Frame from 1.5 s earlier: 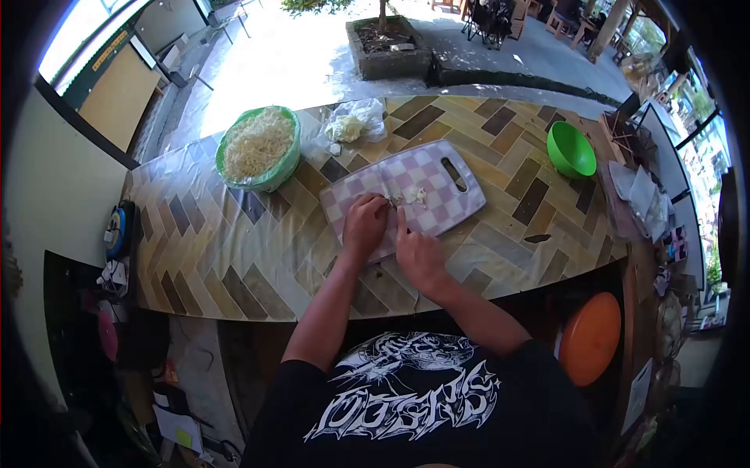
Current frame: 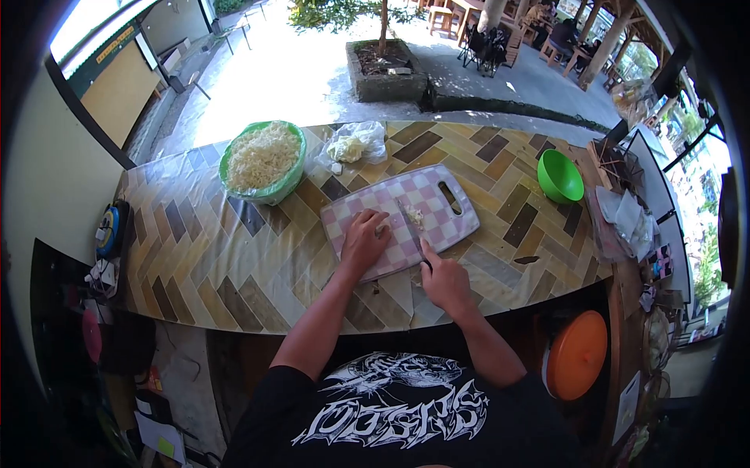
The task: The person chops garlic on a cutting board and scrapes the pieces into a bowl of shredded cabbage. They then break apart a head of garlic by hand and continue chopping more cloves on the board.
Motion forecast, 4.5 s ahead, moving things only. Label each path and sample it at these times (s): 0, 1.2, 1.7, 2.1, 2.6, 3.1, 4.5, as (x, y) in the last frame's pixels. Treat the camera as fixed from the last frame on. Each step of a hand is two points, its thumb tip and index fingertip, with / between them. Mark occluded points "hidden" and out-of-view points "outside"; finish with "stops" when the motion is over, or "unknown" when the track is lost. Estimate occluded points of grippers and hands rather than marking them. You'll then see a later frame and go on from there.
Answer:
kitchen knife with black handle: (414, 234) (392, 230) (394, 223) (395, 219) (396, 219) (395, 219) (388, 220)
right hand: (422, 267)/(423, 239) (398, 269)/(404, 239) (395, 269)/(403, 239) (395, 265)/(405, 234) (401, 264)/(408, 229) (399, 263)/(405, 229) (391, 268)/(401, 236)

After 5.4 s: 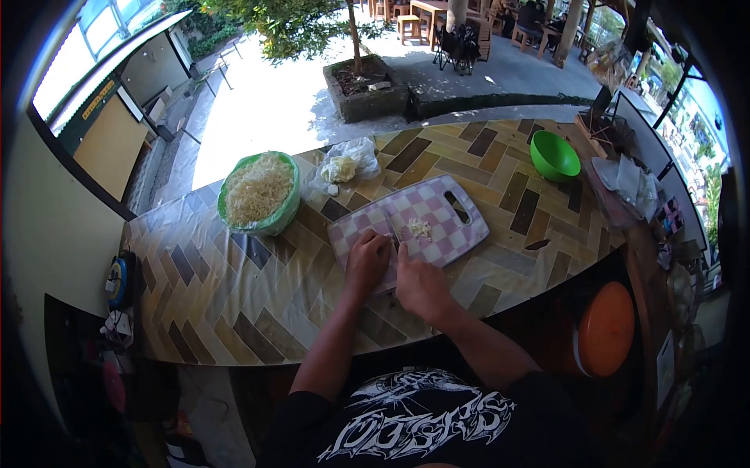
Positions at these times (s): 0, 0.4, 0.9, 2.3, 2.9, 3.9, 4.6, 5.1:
kitchen knife with black handle: (394, 232) (393, 232) (395, 232) (414, 247) (395, 242) (393, 233) (393, 233) (396, 239)
right hand: (406, 277)/(408, 241) (404, 277)/(406, 242) (408, 277)/(409, 243) (430, 278)/(426, 251) (412, 288)/(407, 253) (409, 274)/(406, 242) stops

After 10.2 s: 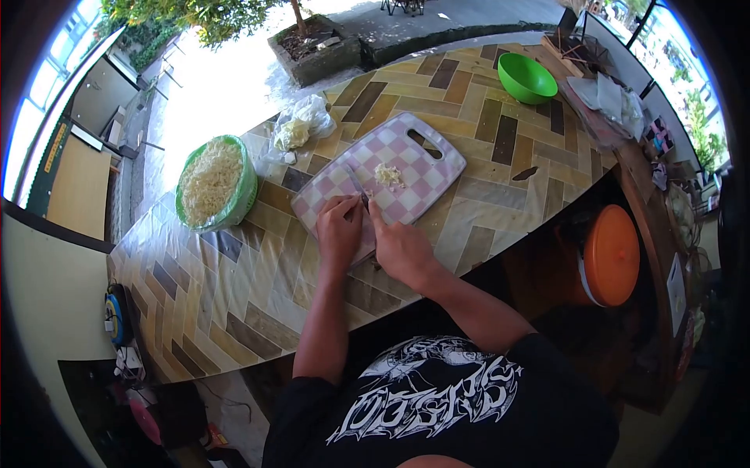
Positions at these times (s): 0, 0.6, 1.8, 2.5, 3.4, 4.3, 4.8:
kitchen knife with black handle: (362, 195) (361, 197) (390, 188) (356, 197) (354, 196) stops
right hand: (384, 243)/(380, 204) (385, 239)/(379, 202) (411, 225)/(401, 189) (384, 236)/(371, 201) (384, 239)/(376, 201) (379, 243)/(372, 206) (375, 233)/(367, 198)

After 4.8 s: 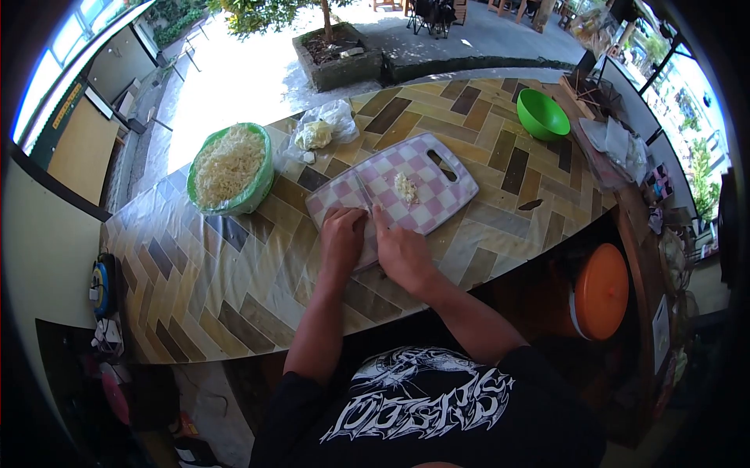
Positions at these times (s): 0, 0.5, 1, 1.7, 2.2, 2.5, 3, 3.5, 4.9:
kitchen knife with black handle: (368, 200) (371, 203) (371, 207) (369, 198) (367, 201) (365, 208) (365, 206) (363, 204) (412, 198)
left hand: (366, 218)/(364, 213) (364, 217)/(363, 210) (366, 216)/(363, 211) (365, 216)/(361, 211) (364, 216)/(361, 211) (362, 215)/(361, 211) (363, 217)/(361, 212) (363, 216)/(361, 212) (335, 222)/(329, 213)
right hand: (387, 242)/(383, 207) (389, 241)/(388, 204) (392, 247)/(388, 212) (386, 237)/(383, 201) (389, 236)/(383, 198) (394, 254)/(381, 218) (387, 248)/(380, 213) (383, 248)/(378, 214) (436, 216)/(439, 191)

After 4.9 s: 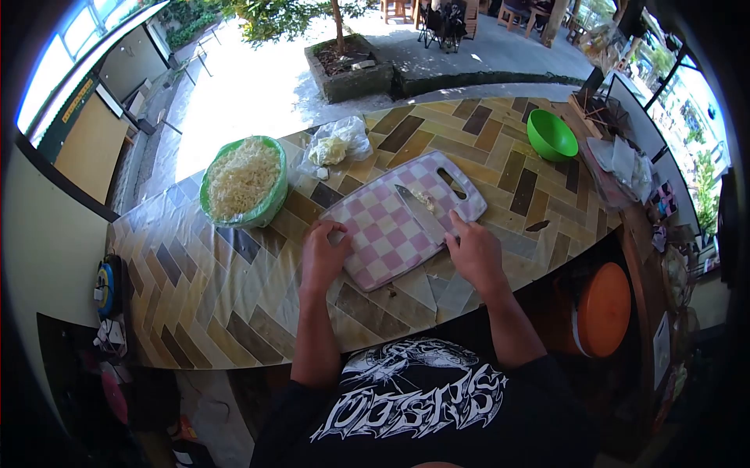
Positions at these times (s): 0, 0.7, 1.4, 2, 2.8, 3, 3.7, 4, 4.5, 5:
kitchen knife with black handle: (424, 219) hidden hidden (425, 218) (408, 232) (408, 232) (412, 233) (412, 232) (398, 237) (405, 249)
pale garlic chunk: hidden (334, 151) (353, 153) (389, 228) (382, 224) (382, 224) (377, 224) (382, 226) stops
left hand: (348, 240)/(342, 231) (337, 176)/(319, 149) (350, 168)/(336, 148) (387, 236)/(382, 220) (379, 229)/(377, 220) (376, 228)/(376, 219) (377, 229)/(376, 225) (381, 233)/(378, 226) (378, 230)/(377, 224) (383, 230)/(383, 225)
right hand: (447, 237)/(451, 213) (340, 159)/(337, 129) (354, 149)/(350, 147) (442, 243)/(450, 215) (425, 264)/(425, 238) (425, 267)/(424, 241) (427, 267)/(427, 236) (429, 267)/(430, 238) (412, 268)/(413, 239) (414, 276)/(424, 274)

